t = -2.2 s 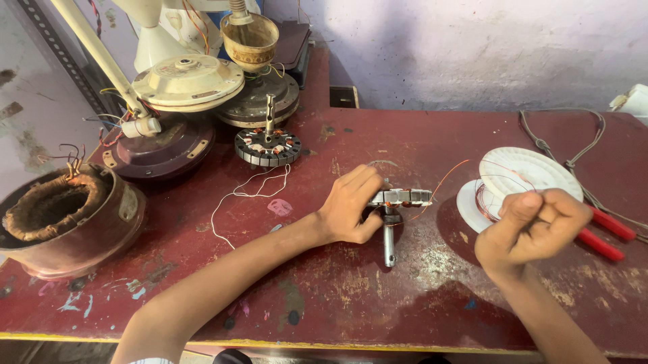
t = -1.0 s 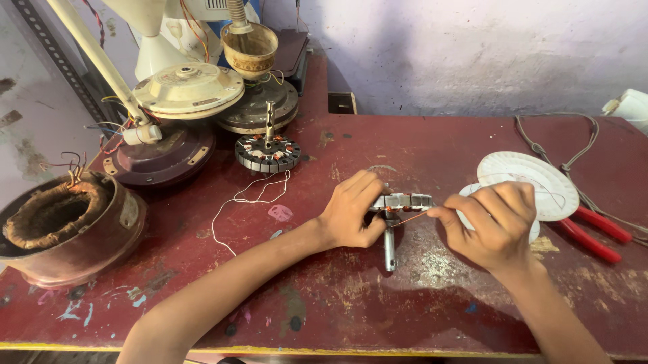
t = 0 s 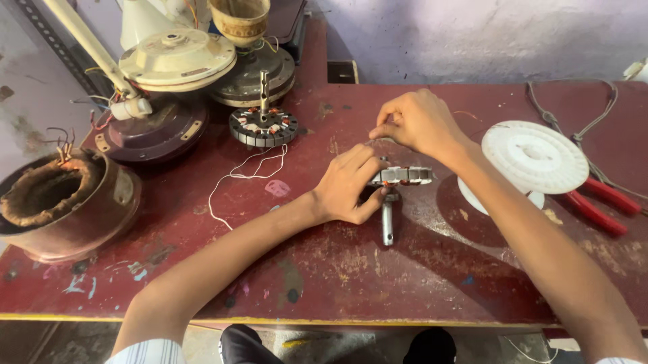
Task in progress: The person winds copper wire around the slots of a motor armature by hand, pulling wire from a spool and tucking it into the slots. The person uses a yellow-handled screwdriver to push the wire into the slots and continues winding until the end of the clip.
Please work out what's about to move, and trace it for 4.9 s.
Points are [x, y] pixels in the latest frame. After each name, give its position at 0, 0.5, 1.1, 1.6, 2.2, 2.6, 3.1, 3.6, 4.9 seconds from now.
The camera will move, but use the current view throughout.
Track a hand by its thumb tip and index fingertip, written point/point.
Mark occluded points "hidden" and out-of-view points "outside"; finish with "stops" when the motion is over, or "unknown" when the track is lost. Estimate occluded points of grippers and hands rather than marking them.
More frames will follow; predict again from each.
metal motor armature with shaft: [392, 177] [393, 177] [386, 174] [389, 171] [397, 171] [393, 171] [395, 170] [396, 165] [391, 160]
thin copper wire strand: [373, 143] [382, 127] [387, 179] [384, 183] [383, 184] [370, 209] [375, 208] [373, 207] [372, 201]
left hand: [380, 193]/[382, 170] [377, 192]/[398, 160] [381, 185]/[381, 160] [376, 179]/[387, 141] [391, 154]/[382, 155] [384, 150]/[386, 157] [386, 152]/[384, 158] [395, 174]/[382, 159] [374, 178]/[380, 153]
right hand: [373, 139]/[384, 128] [376, 109]/[388, 112] [390, 177]/[402, 184] [389, 181]/[396, 182] [381, 197]/[392, 204] [365, 220]/[380, 229] [367, 225]/[381, 231] [368, 222]/[386, 230] [368, 215]/[386, 220]

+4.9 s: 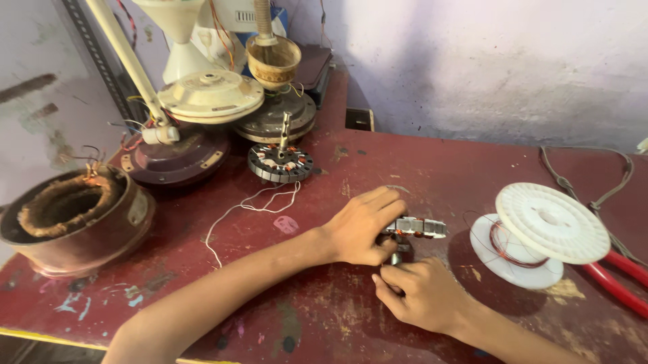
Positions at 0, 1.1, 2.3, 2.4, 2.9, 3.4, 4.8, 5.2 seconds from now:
left hand: [385, 243]/[394, 217] [384, 237]/[398, 209] [383, 233]/[397, 205] [385, 233]/[396, 207] [383, 233]/[397, 206] [386, 234]/[396, 206] [411, 232]/[410, 205] [410, 229]/[409, 209]

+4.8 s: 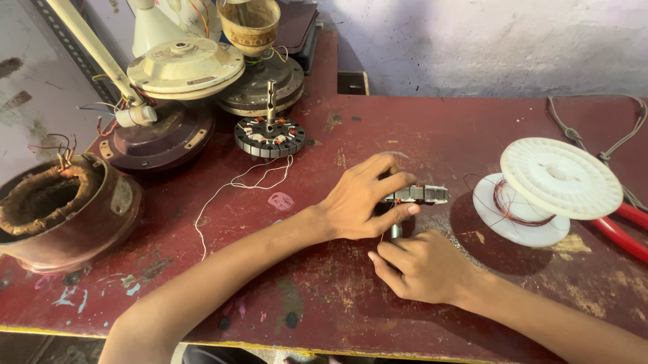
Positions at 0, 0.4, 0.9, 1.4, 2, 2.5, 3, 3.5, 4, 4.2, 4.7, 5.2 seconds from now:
metal motor armature with shaft: [404, 195] [405, 195] [402, 196] [399, 196] [390, 195] [390, 193] [397, 194] stops
thin copper wire strand: [381, 241] [382, 239] [382, 240] [384, 240] [394, 200] stops
left hand: [414, 211]/[412, 182] [413, 207]/[411, 186] [413, 209]/[411, 183] [391, 212]/[408, 182] [383, 209]/[395, 174] [383, 207]/[397, 172] [386, 210]/[402, 165] [387, 207]/[398, 167] [383, 209]/[396, 173] [385, 209]/[396, 173] [385, 205]/[384, 180] [381, 206]/[384, 181]
right hand: [375, 260]/[394, 266] [375, 259]/[395, 266] [375, 258]/[396, 269] [382, 255]/[402, 266] [395, 204]/[395, 184] [398, 204]/[396, 183] [391, 212]/[404, 178] [384, 211]/[400, 181] [380, 210]/[399, 184] [380, 207]/[401, 183] [383, 210]/[401, 181] [398, 205]/[402, 184]

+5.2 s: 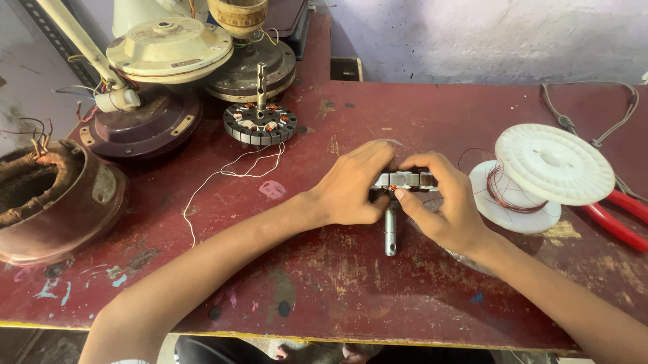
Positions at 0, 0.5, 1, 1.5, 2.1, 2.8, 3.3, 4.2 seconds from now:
metal motor armature with shaft: [397, 182] [396, 181] [397, 179] [393, 178] stops
thin copper wire strand: [394, 189] [392, 188] [392, 187] [389, 185] [387, 187] [385, 214] [387, 202] [412, 191]
left hand: [381, 195]/[384, 169] [382, 195]/[383, 169] [377, 193]/[384, 166] [373, 192]/[381, 166] [371, 191]/[377, 166] [366, 196]/[369, 161] [365, 196]/[370, 159] [378, 233]/[389, 211]
right hand: [399, 194]/[404, 172] [398, 194]/[404, 174] [390, 197]/[403, 174] [385, 198]/[401, 164] [393, 200]/[404, 169] [377, 229]/[408, 229] [390, 206]/[415, 211] [424, 174]/[448, 164]

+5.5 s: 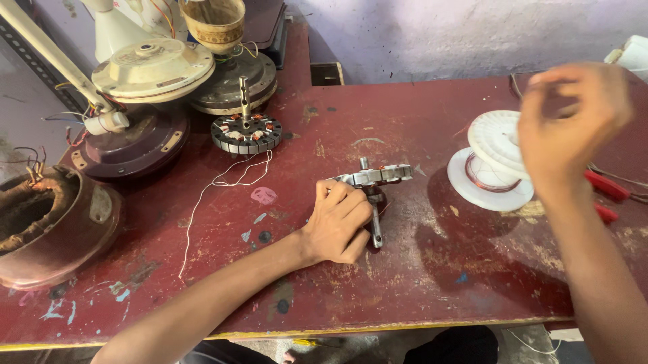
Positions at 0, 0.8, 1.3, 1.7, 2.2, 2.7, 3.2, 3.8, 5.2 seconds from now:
white plastic wire spool: [499, 160] [499, 160] [499, 160] [499, 160] [499, 160] [499, 160] [499, 160] [499, 160] [511, 170]
thin copper wire strand: [464, 129] [468, 137] [397, 217] [436, 211] [412, 204] [398, 235] [426, 207] [494, 218] [446, 203]
left hand: [362, 232]/[365, 218] [360, 230]/[366, 217] [368, 233]/[371, 215] [369, 232]/[371, 215] [369, 232]/[369, 218] [380, 262]/[396, 244] [358, 192]/[338, 219] [363, 208]/[369, 175] [363, 210]/[345, 222]
right hand: [549, 85]/[552, 83] [474, 123]/[474, 113] [562, 179]/[560, 171] [597, 117]/[601, 132] [514, 231]/[494, 224] [416, 240]/[407, 230] [513, 200]/[521, 196] [510, 224]/[521, 232] [510, 188]/[519, 195]

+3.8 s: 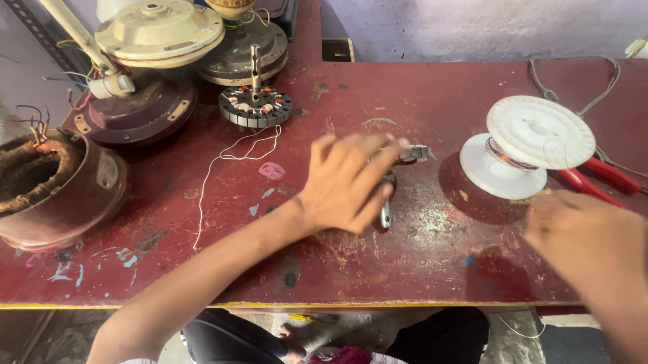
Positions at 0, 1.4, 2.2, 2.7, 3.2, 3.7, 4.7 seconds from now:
metal motor armature with shaft: [390, 158] [385, 157] [382, 159] stops
white plastic wire spool: [526, 148] [543, 153] [510, 151] [533, 137] [547, 141] [518, 148] [507, 160]
thin copper wire strand: [516, 205] [468, 186] [425, 198] [452, 187] [450, 179] [458, 181] [477, 183]
left hand: [382, 185]/[391, 148] [379, 188]/[358, 200] [405, 223]/[389, 207] [392, 211]/[375, 212] [382, 184]/[373, 174] [431, 219]/[440, 187] [477, 201]/[475, 144]
right hand: [534, 212]/[545, 221] [538, 174]/[547, 181] [444, 171]/[457, 184] [482, 159]/[493, 174] [497, 155]/[504, 173] [491, 171]/[484, 148] [496, 166]/[517, 140]

